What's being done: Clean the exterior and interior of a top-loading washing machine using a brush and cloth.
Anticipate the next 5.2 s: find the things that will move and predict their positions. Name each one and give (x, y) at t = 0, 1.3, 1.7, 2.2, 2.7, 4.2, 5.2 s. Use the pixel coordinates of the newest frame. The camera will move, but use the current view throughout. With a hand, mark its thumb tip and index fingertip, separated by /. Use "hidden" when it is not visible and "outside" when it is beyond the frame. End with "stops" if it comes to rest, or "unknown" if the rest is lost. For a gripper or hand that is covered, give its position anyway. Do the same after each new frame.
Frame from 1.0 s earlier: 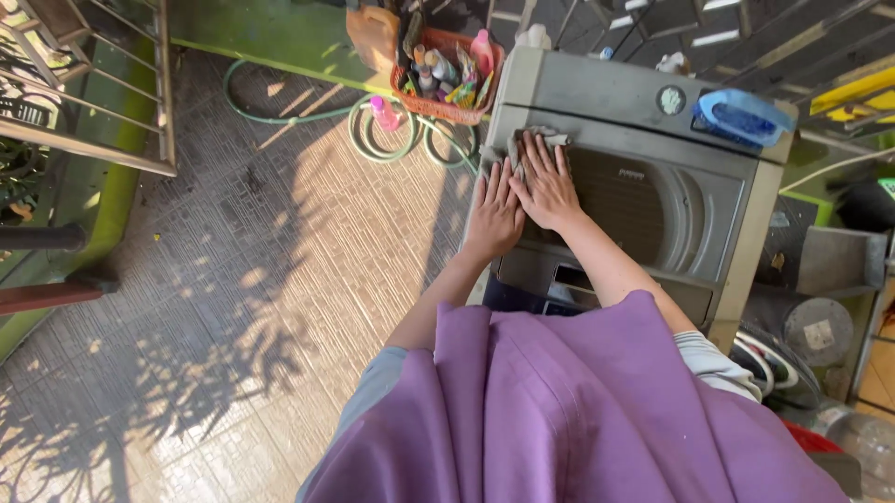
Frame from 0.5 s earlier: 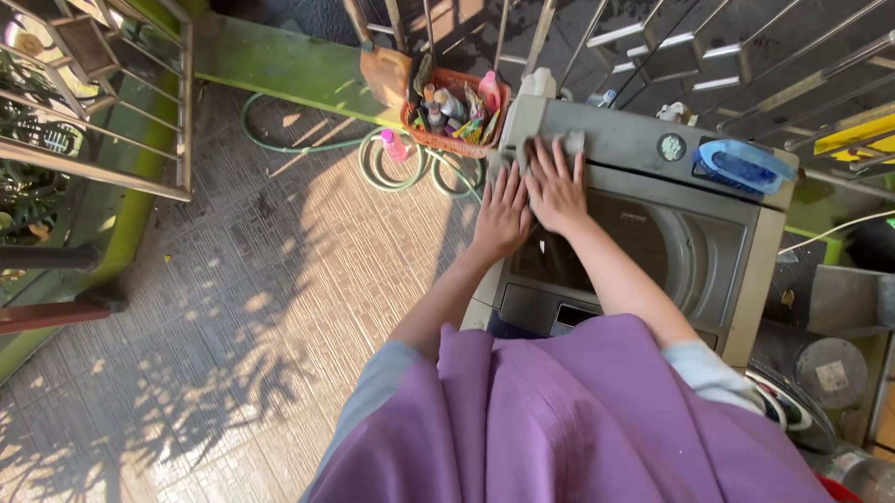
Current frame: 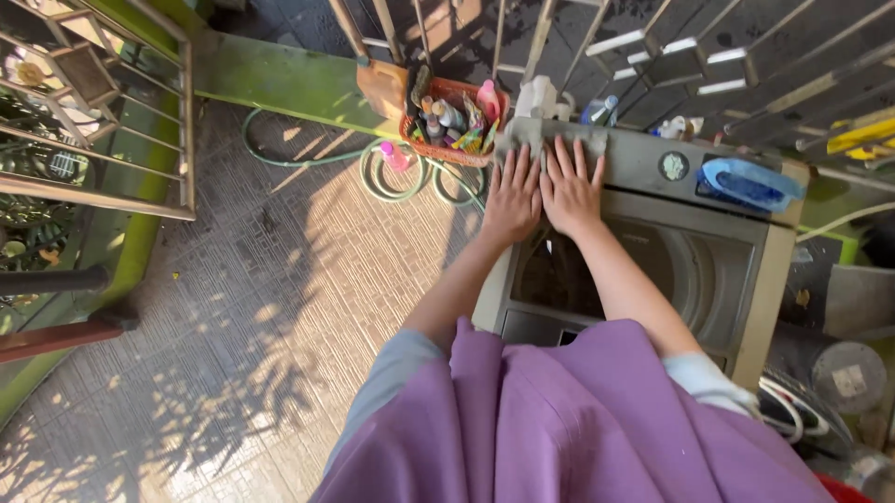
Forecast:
gray cleaning cloth: (548, 145) (646, 190) (729, 225) (703, 187) (692, 147) (750, 161) (733, 227)
blue scrub brush: (750, 184) (750, 184) (770, 169) (629, 127) (598, 125) stops
left hand: (539, 189)/(536, 155) (629, 226)/(639, 193) (740, 194)/(766, 150) (605, 143)/(609, 116) (702, 170)/(694, 132) (759, 185)/(763, 153) (755, 261)/(751, 225)
right hand: (542, 173)/(547, 140) (638, 219)/(664, 189) (711, 234)/(749, 210) (710, 204)/(724, 173) (683, 168)/(691, 130) (763, 178)/(777, 146) (753, 241)/(778, 210)

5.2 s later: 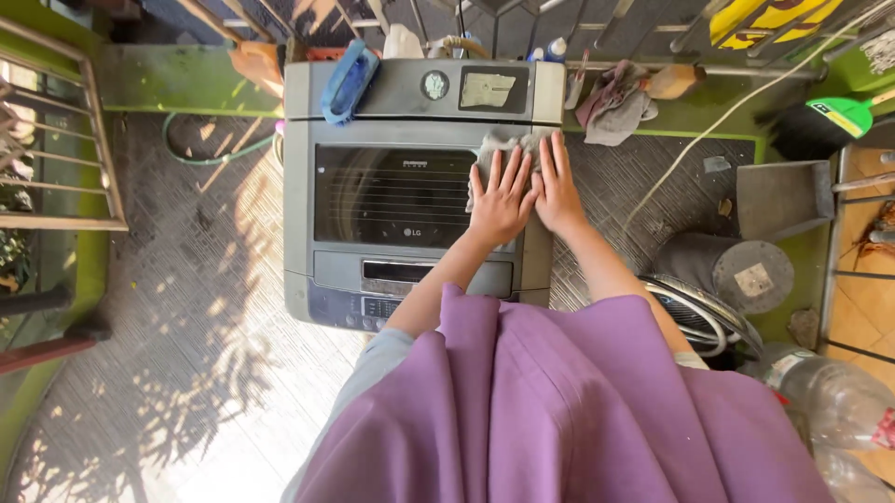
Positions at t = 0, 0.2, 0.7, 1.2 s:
gray cleaning cloth: (509, 162) (502, 181) (498, 219) (490, 253)
left hand: (535, 192)/(525, 156) (532, 217)/(523, 179) (522, 259)/(518, 218) (508, 296)/(506, 254)
right hand: (534, 172)/(545, 134) (530, 206)/(536, 169) (521, 239)/(531, 205) (506, 281)/(522, 248)

